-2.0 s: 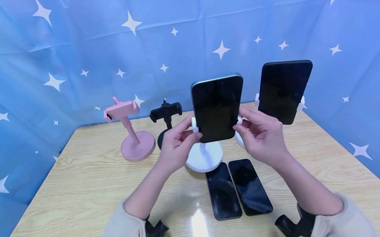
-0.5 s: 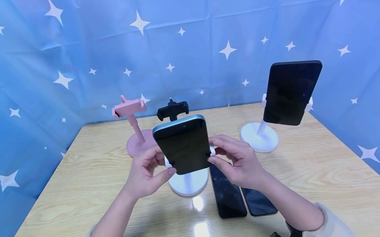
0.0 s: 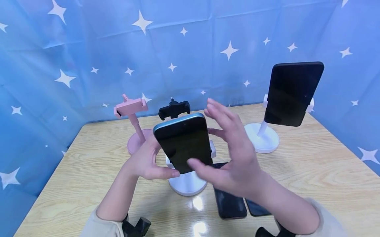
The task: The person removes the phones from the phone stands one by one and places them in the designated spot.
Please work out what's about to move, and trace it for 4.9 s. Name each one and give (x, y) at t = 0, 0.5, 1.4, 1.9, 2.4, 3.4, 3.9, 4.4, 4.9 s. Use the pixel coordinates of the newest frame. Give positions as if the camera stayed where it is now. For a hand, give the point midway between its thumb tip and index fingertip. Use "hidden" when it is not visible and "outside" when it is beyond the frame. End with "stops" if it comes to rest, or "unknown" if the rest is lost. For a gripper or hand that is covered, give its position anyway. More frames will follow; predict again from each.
smartphone with light blue edge: (185, 144) (174, 135) (175, 137) (205, 149) (231, 159) (286, 186) stops
white phone stand: (188, 178) (178, 183) (181, 184) (171, 180) (185, 160) (212, 129) (212, 128) (211, 124) (212, 124)
left hand: (188, 152) (186, 149) (187, 154) (190, 154) (192, 149) (231, 113) (230, 110) (230, 101) (229, 100)
right hand: (206, 144) (161, 133) (166, 136) unknown

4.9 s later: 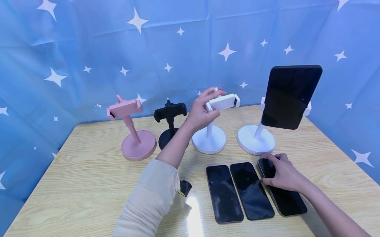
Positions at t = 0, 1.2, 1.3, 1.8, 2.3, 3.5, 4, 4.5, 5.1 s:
white phone stand: (210, 127) (208, 125) (208, 125) (209, 124) (210, 117) stops
smartphone in black case: (290, 97) (290, 97) (290, 97) (290, 97) (290, 97) (283, 104) (269, 113) (219, 125) (197, 138)
white phone stand: (259, 130) (259, 130) (259, 130) (259, 130) (259, 130) (257, 133) (242, 148) (198, 166) (183, 172)
left hand: (226, 102) (222, 99) (222, 99) (220, 99) (232, 123) (262, 105) (242, 119) (195, 139) (178, 152)
right hand: (265, 170) (265, 170) (265, 170) (266, 169) (285, 152) (302, 115) (289, 124) (241, 135) (219, 144)

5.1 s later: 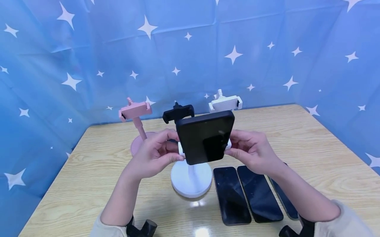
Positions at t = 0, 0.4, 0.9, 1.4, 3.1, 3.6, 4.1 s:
smartphone in black case: (205, 138) (203, 147) (203, 148) (201, 144) (201, 150) (216, 159) (233, 170)
white phone stand: (191, 169) (192, 174) (190, 175) (184, 182) (181, 180) (181, 170) (189, 162)
left hand: (186, 152) (187, 160) (197, 151) (204, 153) (200, 159) (205, 156) (203, 148)
right hand: (226, 144) (224, 152) (223, 147) (188, 151) (191, 151) unknown

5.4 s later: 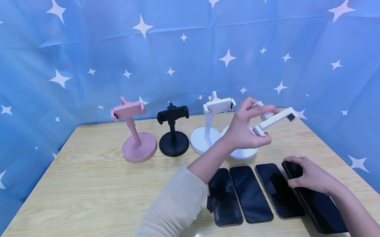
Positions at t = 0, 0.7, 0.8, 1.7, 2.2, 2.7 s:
smartphone in black case: (315, 199) (317, 198) (317, 198) (311, 193) (309, 192) hidden
left hand: (278, 124) (285, 122) (284, 121) (280, 108) (282, 102) unknown

